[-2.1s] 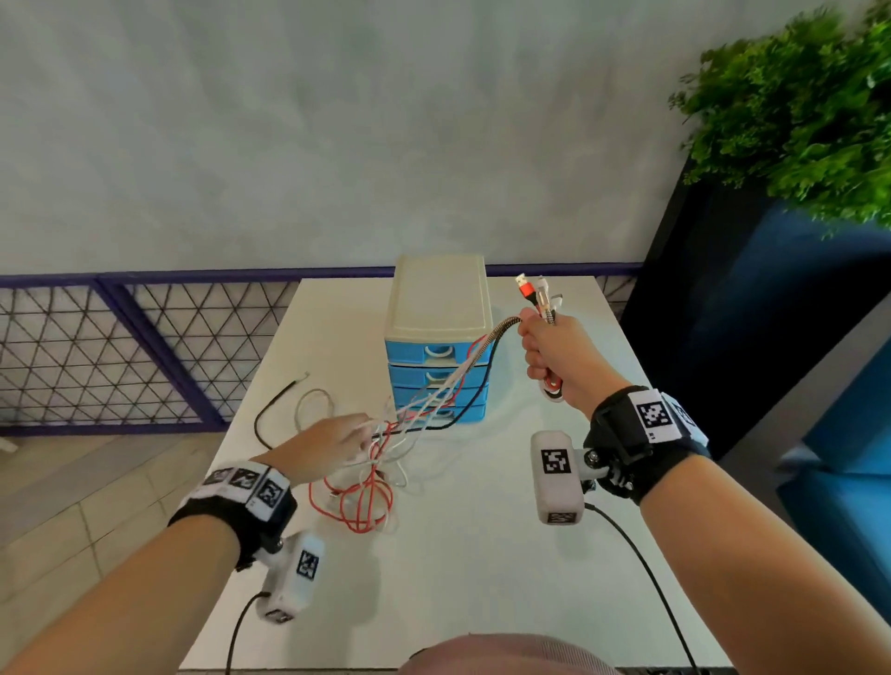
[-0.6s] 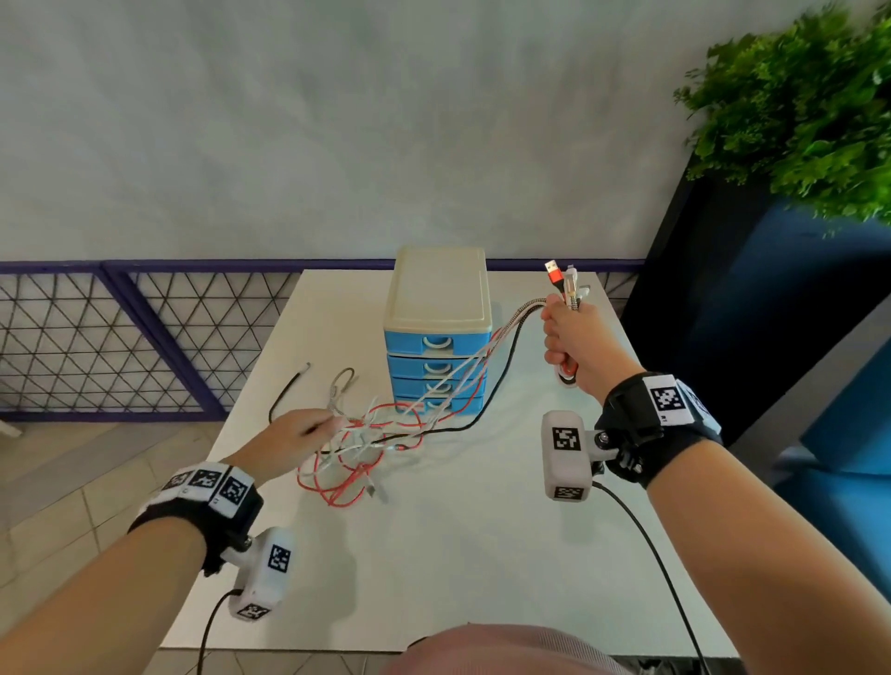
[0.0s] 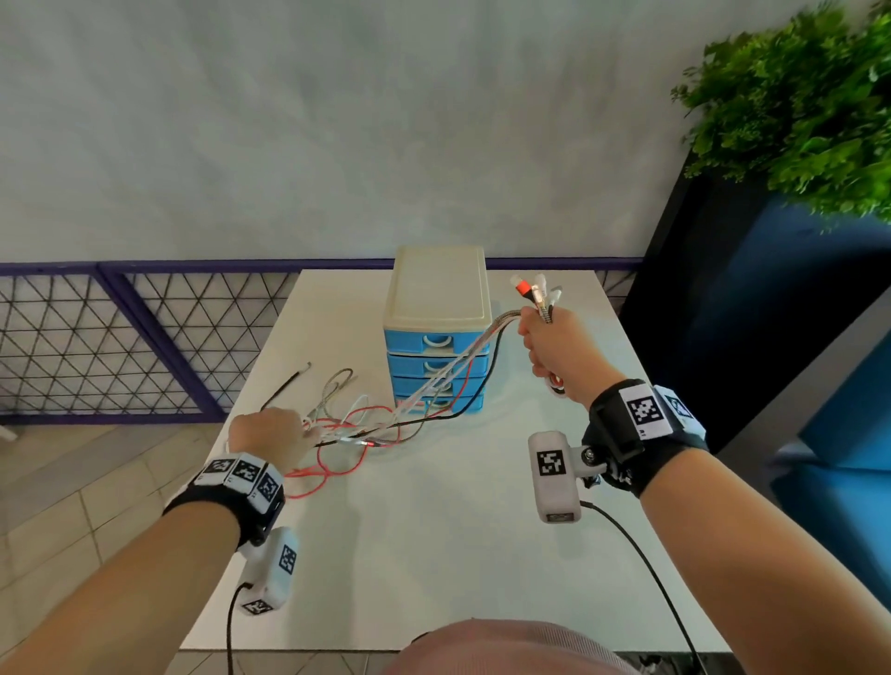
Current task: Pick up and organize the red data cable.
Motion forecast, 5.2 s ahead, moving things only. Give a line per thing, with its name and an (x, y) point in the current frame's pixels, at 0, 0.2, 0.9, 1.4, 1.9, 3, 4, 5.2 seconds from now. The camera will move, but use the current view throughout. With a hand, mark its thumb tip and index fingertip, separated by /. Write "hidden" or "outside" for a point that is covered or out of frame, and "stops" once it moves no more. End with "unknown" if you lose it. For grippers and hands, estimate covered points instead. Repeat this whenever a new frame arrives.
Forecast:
bundle of red, white and black data cables: (434, 384) (435, 390) (451, 351) (461, 336) (489, 366) (492, 382) (474, 402) (473, 385)
left hand: (316, 421)/(286, 437) (319, 405)/(311, 408) (437, 335)/(420, 386) (444, 354)/(438, 386) (437, 376)/(445, 360) (482, 428)/(469, 452) (461, 395)/(446, 363) (420, 364)/(411, 405)
right hand: (526, 309)/(519, 331) (484, 327)/(481, 350) (463, 345)/(462, 367) (491, 323)/(481, 343) (494, 286)/(473, 347) (499, 288)/(491, 314) (450, 353)/(425, 375) (447, 371)/(442, 383)

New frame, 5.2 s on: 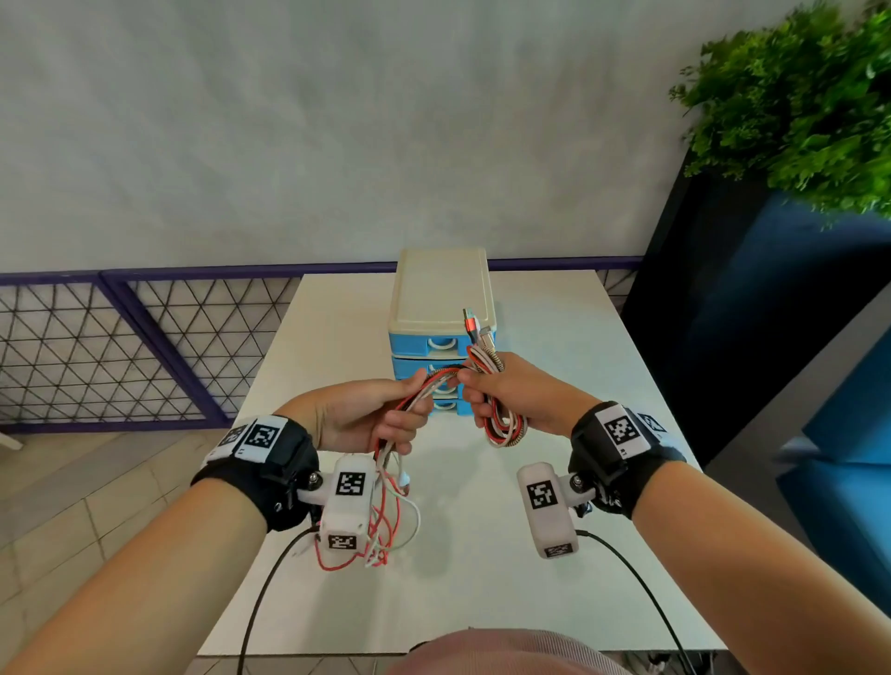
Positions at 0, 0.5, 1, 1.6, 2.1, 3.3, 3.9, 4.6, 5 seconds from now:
bundle of red, white and black data cables: (480, 387) (467, 361) (477, 355) (488, 366) (503, 359) (493, 365) (481, 403) (503, 386) (491, 381)
left hand: (427, 368)/(420, 408) (428, 413)/(432, 438) (366, 435)/(365, 462) (345, 466)/(338, 432) (458, 336)/(456, 391) (489, 381)/(480, 392) (492, 435)/(485, 458) (422, 406)/(424, 416) (396, 394)/(400, 412)
right hand: (454, 374)/(449, 386) (497, 343)/(492, 351) (536, 305)/(532, 317) (539, 315)/(533, 322) (486, 345)/(492, 350) (464, 353)/(465, 362) (474, 314)/(475, 341) (525, 294)/(529, 316) (534, 284)/(533, 302)

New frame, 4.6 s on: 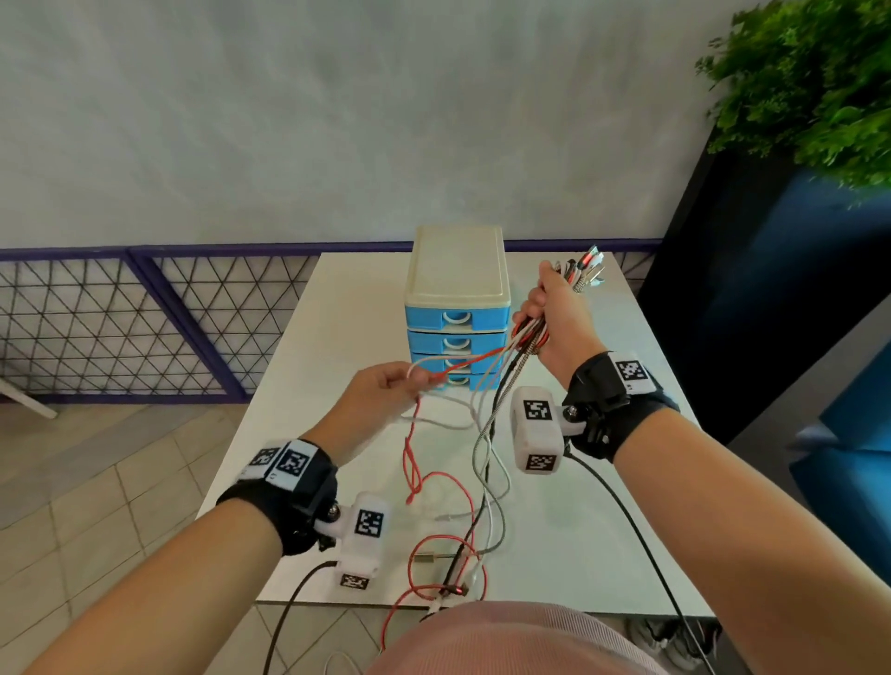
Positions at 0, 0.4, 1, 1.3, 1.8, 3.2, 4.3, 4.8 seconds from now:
bundle of red, white and black data cables: (515, 355) (503, 351) (507, 345) (506, 346) (504, 346) (487, 350) (489, 373) (485, 386)
left hand: (436, 372)/(438, 382) (412, 360)/(415, 378) (411, 407)/(390, 449) (407, 405)/(385, 446) (390, 433)/(382, 452) (475, 337)/(474, 400) (467, 368)/(454, 351) (474, 387)/(455, 327)
right hand: (540, 266)/(543, 288) (549, 257)/(548, 275) (549, 251)/(552, 272) (552, 251)/(555, 270) (558, 251)/(557, 268) (488, 268)/(493, 292) (462, 338)/(450, 350) (453, 351)/(434, 378)

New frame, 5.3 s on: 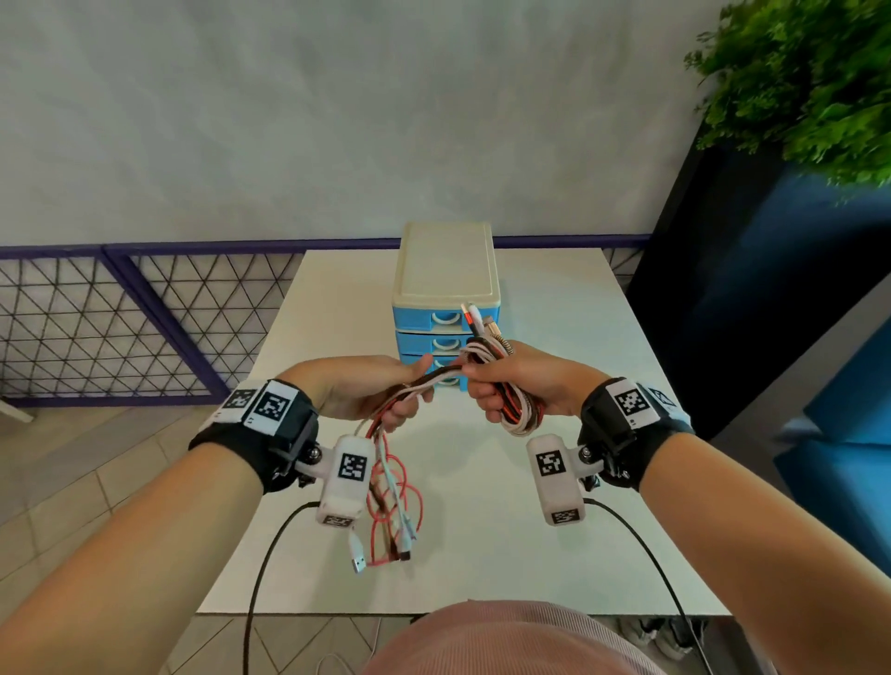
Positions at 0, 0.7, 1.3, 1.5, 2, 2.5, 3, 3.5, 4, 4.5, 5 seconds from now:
bundle of red, white and black data cables: (487, 373) (495, 368) (486, 356) (486, 355) (478, 353) (494, 330) (510, 328) (499, 325) (501, 320) (511, 313) (497, 320)
left hand: (438, 353)/(433, 395) (430, 359)/(436, 383) (482, 343)/(471, 365) (482, 338)/(468, 366) (472, 377)/(471, 390) (456, 418)/(448, 436) (420, 390)/(429, 383) (410, 393)/(424, 406) (384, 401)/(389, 406) (392, 422)/(391, 379) (479, 335)/(495, 360)
right hand: (459, 372)/(455, 375) (473, 340)/(472, 348) (477, 321)/(441, 325) (485, 312)/(441, 318) (446, 347)/(452, 348) (502, 281)/(498, 288) (524, 275)/(519, 283) (509, 282)/(508, 291) (506, 274)/(505, 281) (508, 266)/(505, 286) (484, 276)/(487, 286)

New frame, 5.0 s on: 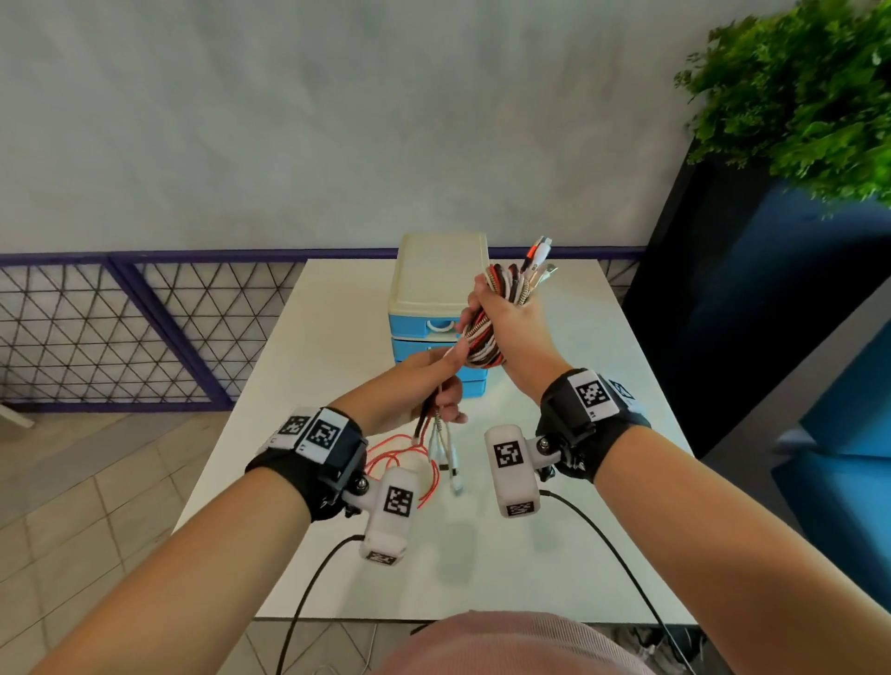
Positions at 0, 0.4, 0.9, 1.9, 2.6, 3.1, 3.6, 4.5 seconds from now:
bundle of red, white and black data cables: (487, 327) (501, 325) (514, 327) (458, 381) (496, 354) (467, 361) (507, 324) (477, 372)
left hand: (469, 341)/(486, 366) (446, 371)/(446, 424) (450, 388)/(426, 411) (441, 383)/(458, 299) (400, 336)/(406, 353) (467, 331)/(470, 345) (461, 360)/(456, 384) (451, 334)/(439, 344)
right hand: (475, 284)/(478, 293) (512, 273)/(511, 281) (512, 285)/(510, 294) (420, 366)/(420, 356) (478, 333)/(477, 324) (461, 302)/(437, 326) (493, 303)/(496, 298) (447, 358)/(440, 354)

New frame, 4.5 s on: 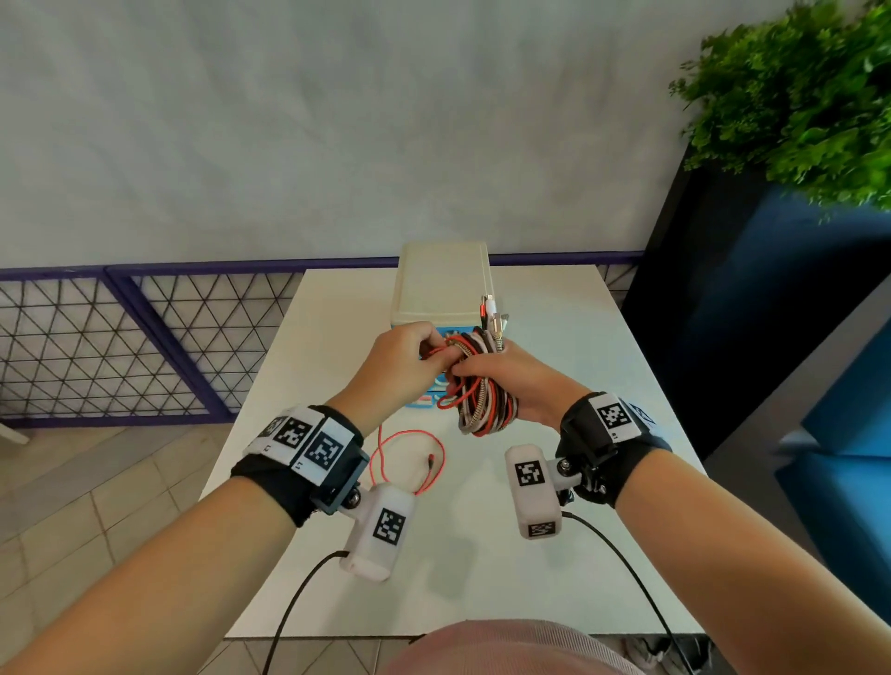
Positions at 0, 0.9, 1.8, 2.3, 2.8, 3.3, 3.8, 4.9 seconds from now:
bundle of red, white and black data cables: (483, 383) (495, 381) (513, 358) (499, 379) (502, 376) (534, 346) (510, 380) (500, 376)
left hand: (457, 344)/(445, 355) (485, 359)/(492, 377) (443, 391)/(443, 403) (461, 340)/(448, 368) (488, 343)/(500, 351) (477, 397)/(473, 414) (450, 383)/(452, 389) (486, 363)/(492, 368)
right hand: (454, 370)/(446, 365) (465, 328)/(456, 358) (487, 344)/(489, 334) (475, 367)/(468, 357) (486, 316)/(460, 345) (519, 322)/(520, 318) (478, 368)/(474, 362) (480, 319)/(456, 344)

